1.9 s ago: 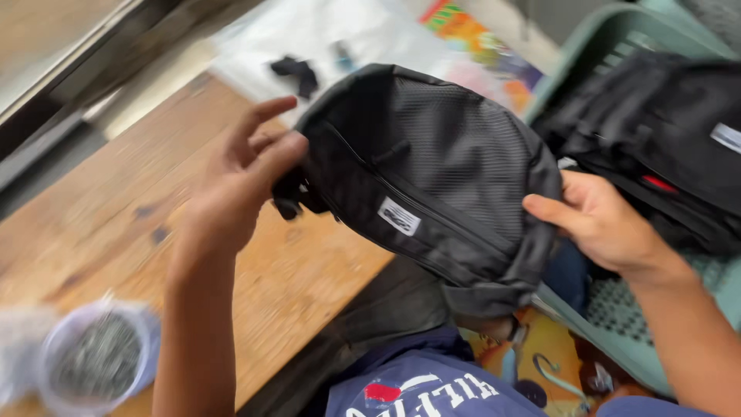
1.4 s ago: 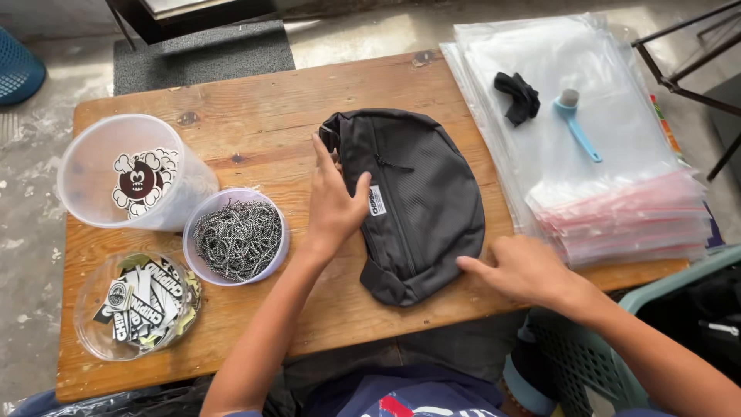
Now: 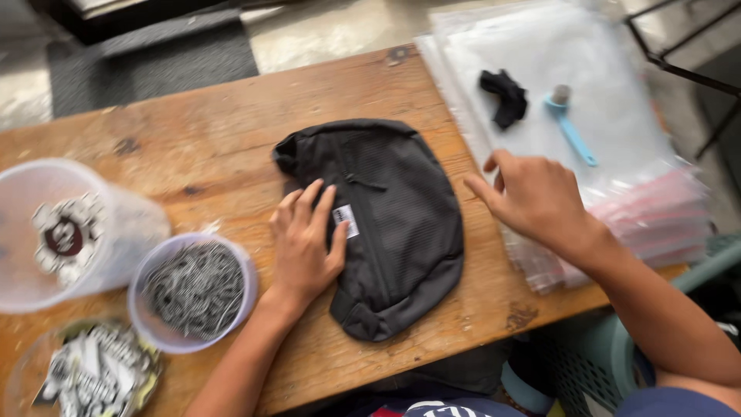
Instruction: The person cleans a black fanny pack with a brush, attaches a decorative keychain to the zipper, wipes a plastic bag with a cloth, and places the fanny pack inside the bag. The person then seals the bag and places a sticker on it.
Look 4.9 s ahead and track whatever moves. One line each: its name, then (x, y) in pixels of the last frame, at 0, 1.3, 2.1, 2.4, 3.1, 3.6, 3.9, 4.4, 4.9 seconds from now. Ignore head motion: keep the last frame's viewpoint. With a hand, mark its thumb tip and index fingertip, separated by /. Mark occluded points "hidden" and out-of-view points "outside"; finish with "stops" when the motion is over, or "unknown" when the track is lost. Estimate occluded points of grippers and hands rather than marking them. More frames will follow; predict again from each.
light blue cleaning brush: (567, 124) (341, 198) (375, 255) (388, 302) (381, 171) (405, 144) (462, 209) (434, 310) (460, 249)
left hand: (344, 224)/(333, 189) (326, 229)/(314, 202) (322, 228)/(314, 202) (321, 229)/(314, 203) (353, 252)/(343, 215) (353, 252)/(347, 215) (353, 250)/(348, 214) (355, 250)/(352, 215) (415, 290)/(404, 273)
right hand: (470, 179)/(492, 174) (361, 193)/(356, 191) (393, 258)/(388, 248) (403, 294)/(398, 294) (398, 182)/(390, 167) (417, 153)/(410, 143) (475, 220)/(470, 207) (450, 320)/(440, 311) (478, 257)/(470, 247)

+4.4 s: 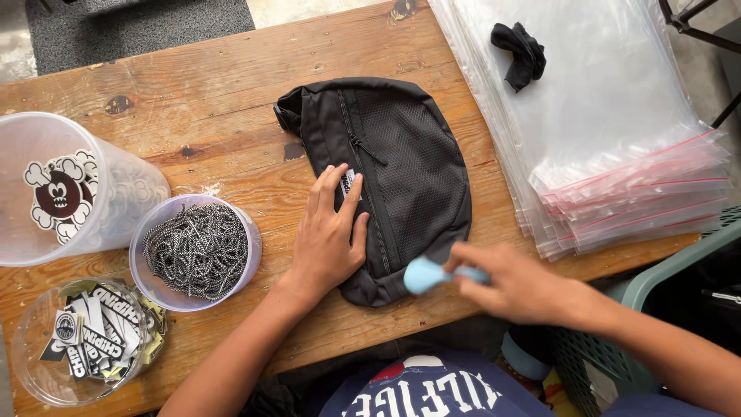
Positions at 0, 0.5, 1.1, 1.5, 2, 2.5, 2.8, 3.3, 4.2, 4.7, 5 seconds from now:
black fanny pack: (390, 185) (387, 180) (387, 180) (388, 182) (386, 181) (371, 186) (375, 186) (379, 189) stops
light blue cleaning brush: (443, 275) (472, 213) (446, 291) (464, 167) (401, 85) (356, 184) (382, 193) (440, 192) (514, 135) (496, 145) (482, 204)
left hand: (363, 214)/(361, 176) (424, 255)/(414, 237) (418, 237)/(409, 243) (420, 241)/(416, 243) (419, 236)/(413, 235) (308, 166)/(297, 136) (332, 171)/(318, 140) (402, 137)/(426, 98) (467, 211)/(436, 198) (453, 202)/(437, 212) (450, 199)/(434, 216)
right hand: (459, 284)/(449, 276) (491, 222)/(483, 211) (458, 298)/(453, 292) (473, 175)/(473, 170) (417, 84)/(413, 79) (360, 201)/(352, 189) (399, 199)/(385, 186) (439, 227)/(446, 195) (520, 154)/(523, 142) (507, 164)/(502, 150) (498, 218)/(486, 197)

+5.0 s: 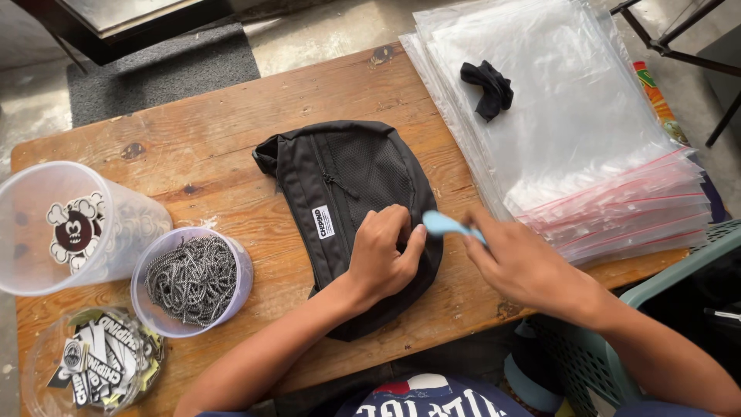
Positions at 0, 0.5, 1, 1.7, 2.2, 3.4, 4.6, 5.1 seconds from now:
black fanny pack: (359, 220) (356, 222) (355, 222) (360, 208) (355, 202) (362, 207) (363, 208) (364, 214)
light blue cleaning brush: (453, 228) (403, 129) (482, 221) (378, 114) (362, 256) (371, 134) (393, 266) (384, 181)
left hand: (422, 225)/(409, 241) (421, 228)/(410, 241) (438, 243)/(423, 224) (363, 263)/(352, 219) (322, 245)/(312, 213) (322, 251)/(321, 210) (323, 249)/(329, 210) (323, 252)/(329, 213)
right hand: (467, 241)/(458, 222) (412, 138)/(410, 135) (493, 236)/(492, 226) (388, 123)/(385, 112) (374, 257)/(367, 251) (385, 146)/(378, 133) (407, 272)/(398, 263) (395, 188)/(389, 178)

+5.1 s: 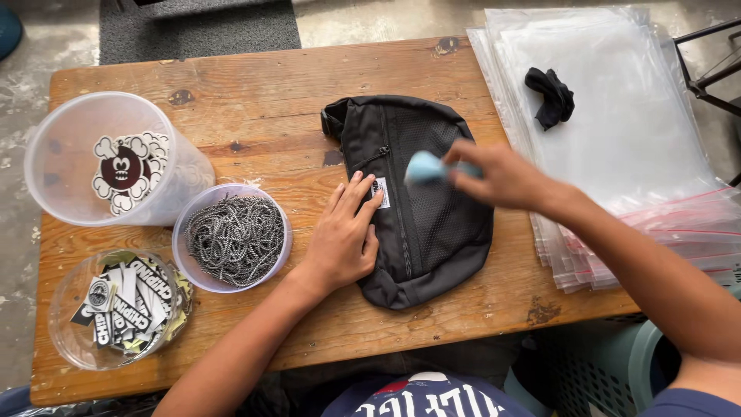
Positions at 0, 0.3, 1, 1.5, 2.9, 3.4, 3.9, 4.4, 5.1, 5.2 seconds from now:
black fanny pack: (417, 199) (416, 198) (431, 199) (438, 145) (419, 197) (423, 198) (424, 200) stops
light blue cleaning brush: (442, 170) (435, 160) (525, 222) (568, 64) (414, 190) (466, 151) (476, 112) (397, 114) (503, 274) (516, 225)
left hand: (369, 231)/(382, 192) (369, 230)/(381, 191) (350, 211)/(386, 191) (383, 172)/(382, 166) (363, 189)/(354, 185) (408, 225)/(408, 177) (409, 226)/(396, 173) (400, 221)/(394, 172) (405, 222)/(401, 176) (404, 222)/(400, 177)
right hand: (453, 178)/(447, 168) (455, 188)/(456, 158) (504, 207)/(522, 208) (525, 105)/(548, 100) (428, 203)/(422, 192) (477, 159)/(473, 143) (490, 128)/(488, 115) (410, 119)/(404, 110) (520, 278)/(511, 277) (530, 239)/(527, 233)

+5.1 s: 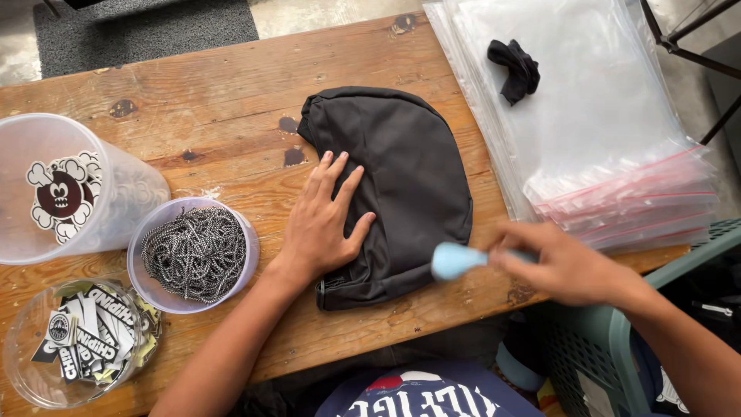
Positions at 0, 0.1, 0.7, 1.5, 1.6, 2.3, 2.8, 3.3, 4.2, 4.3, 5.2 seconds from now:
black fanny pack: (391, 195) (388, 195) (394, 191) (393, 186) (394, 185) (395, 188) (393, 186) (390, 182) (371, 202) (376, 202) (391, 205)
light blue cleaning brush: (475, 259) (484, 208) (406, 293) (382, 222) (395, 281) (351, 84) (307, 160) (347, 84) (415, 50) (425, 22) (538, 36)
left hand: (371, 216)/(362, 169) (370, 216)/(361, 169) (369, 213)/(360, 170) (335, 201)/(331, 157) (335, 200)/(332, 156) (337, 206)/(332, 158) (272, 190)/(274, 173) (267, 212)/(275, 199) (378, 233)/(383, 197) (384, 229)/(389, 194) (346, 241)/(350, 229)
right hand: (491, 261)/(483, 261) (498, 221)/(496, 214) (417, 276)/(411, 276) (394, 231)/(386, 222) (410, 278)/(399, 276) (366, 91)/(364, 82) (311, 193)/(334, 166) (361, 144)/(377, 128) (436, 76)/(433, 70) (444, 53)/(440, 39) (365, 137)/(351, 118)

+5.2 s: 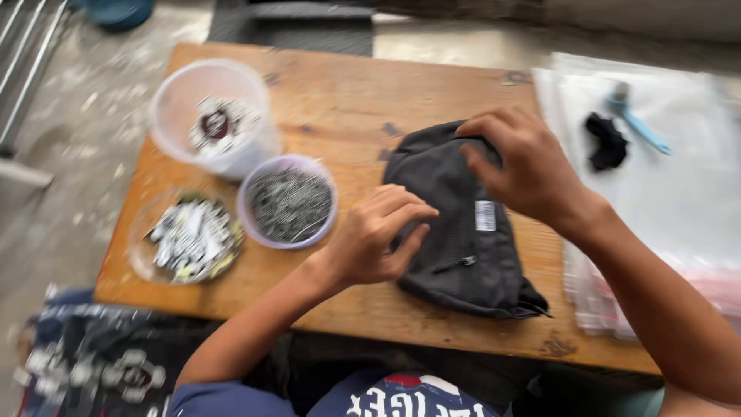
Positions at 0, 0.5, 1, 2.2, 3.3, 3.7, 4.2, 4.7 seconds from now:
skull and crossbones keychain tag: (214, 123) (214, 123) (214, 123) (241, 104) (464, 233) stops
small metal ball chain: hidden hidden hidden (240, 93) (489, 222) (489, 225) (491, 222) (481, 231)
left hand: (427, 225)/(434, 216) (235, 218)/(247, 216) (191, 199)/(203, 197) (209, 123)/(148, 78) (475, 219)/(481, 217) (476, 220)/(481, 216) (475, 217)/(481, 215) (475, 224)/(481, 219)
right hand: (467, 151)/(462, 132) (298, 206)/(292, 195) (271, 214)/(272, 205) (239, 96)/(258, 102) (496, 220)/(489, 221) (493, 222)/(488, 225) (499, 221)/(492, 205) (486, 233)/(481, 227)

